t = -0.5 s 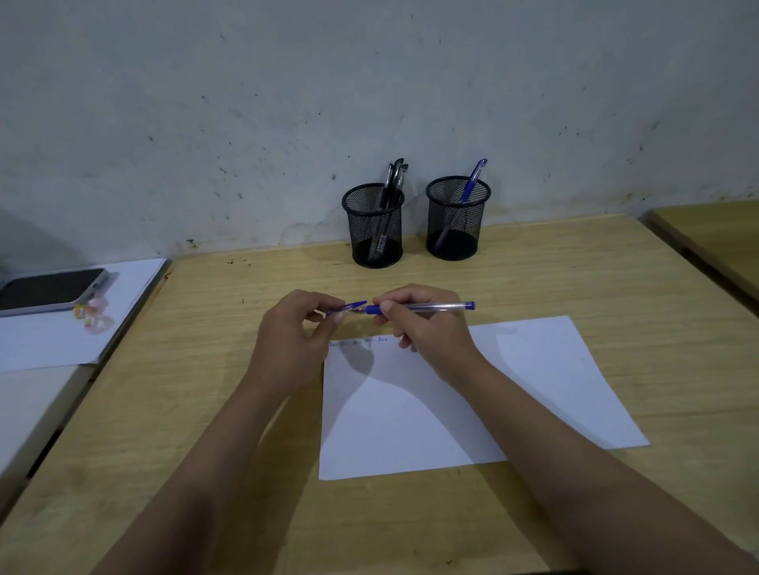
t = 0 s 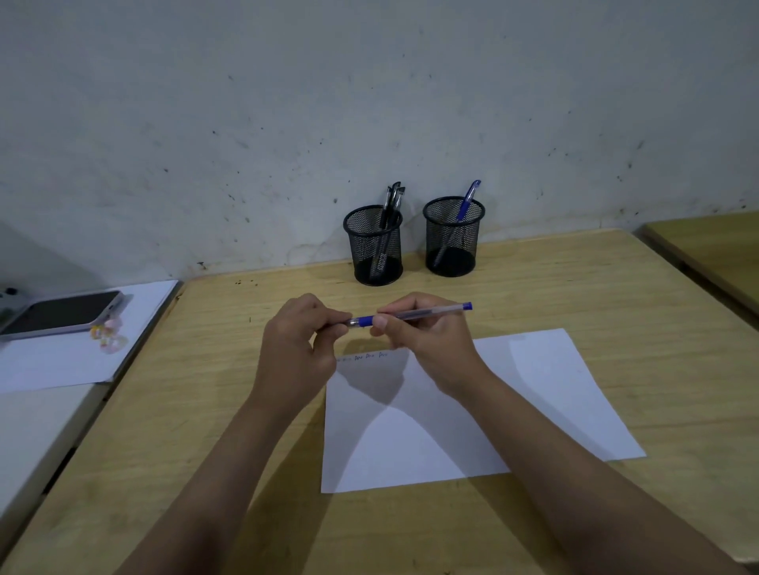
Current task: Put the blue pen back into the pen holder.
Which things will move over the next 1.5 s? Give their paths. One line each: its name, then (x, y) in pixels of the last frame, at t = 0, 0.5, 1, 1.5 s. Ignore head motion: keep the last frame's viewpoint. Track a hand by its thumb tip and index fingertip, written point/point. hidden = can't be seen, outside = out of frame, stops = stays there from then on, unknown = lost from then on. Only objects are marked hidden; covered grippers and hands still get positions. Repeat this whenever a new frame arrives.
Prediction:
blue capped pen with clear barrel: (401, 315) (396, 235) (455, 216) (502, 171)
left hand: (339, 322)/(349, 313) (347, 266)/(352, 260) (444, 203)/(440, 183) (467, 216)/(439, 209)
right hand: (374, 319)/(379, 315) (393, 257)/(417, 278) (466, 231)/(458, 198) (500, 166)/(509, 128)

